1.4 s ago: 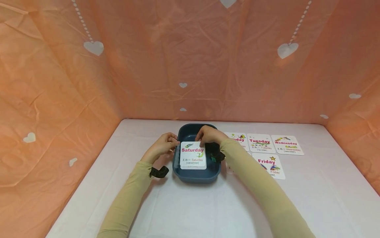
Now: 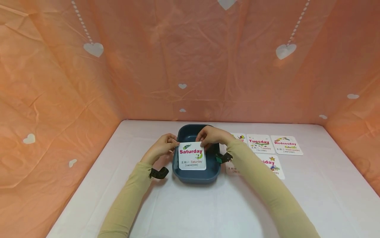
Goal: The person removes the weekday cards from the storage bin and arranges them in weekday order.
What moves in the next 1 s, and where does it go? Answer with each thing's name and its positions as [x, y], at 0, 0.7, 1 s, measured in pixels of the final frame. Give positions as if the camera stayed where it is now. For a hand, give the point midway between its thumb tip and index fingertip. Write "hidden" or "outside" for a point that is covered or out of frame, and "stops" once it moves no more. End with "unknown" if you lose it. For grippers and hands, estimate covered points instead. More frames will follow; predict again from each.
Saturday flashcard: [191, 155] [196, 146] hidden
right hand: [197, 145] [203, 135] unknown

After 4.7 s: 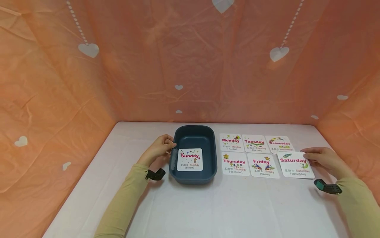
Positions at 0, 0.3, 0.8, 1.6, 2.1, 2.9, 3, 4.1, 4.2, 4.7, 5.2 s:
right hand: [299, 155] [298, 156] [297, 157] [296, 159] [296, 159] [296, 160] [296, 160] [295, 155] [294, 151] [271, 140] unknown

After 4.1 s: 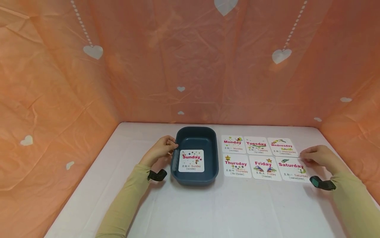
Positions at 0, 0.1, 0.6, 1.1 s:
right hand: [298, 157] [296, 153] [273, 142] unknown

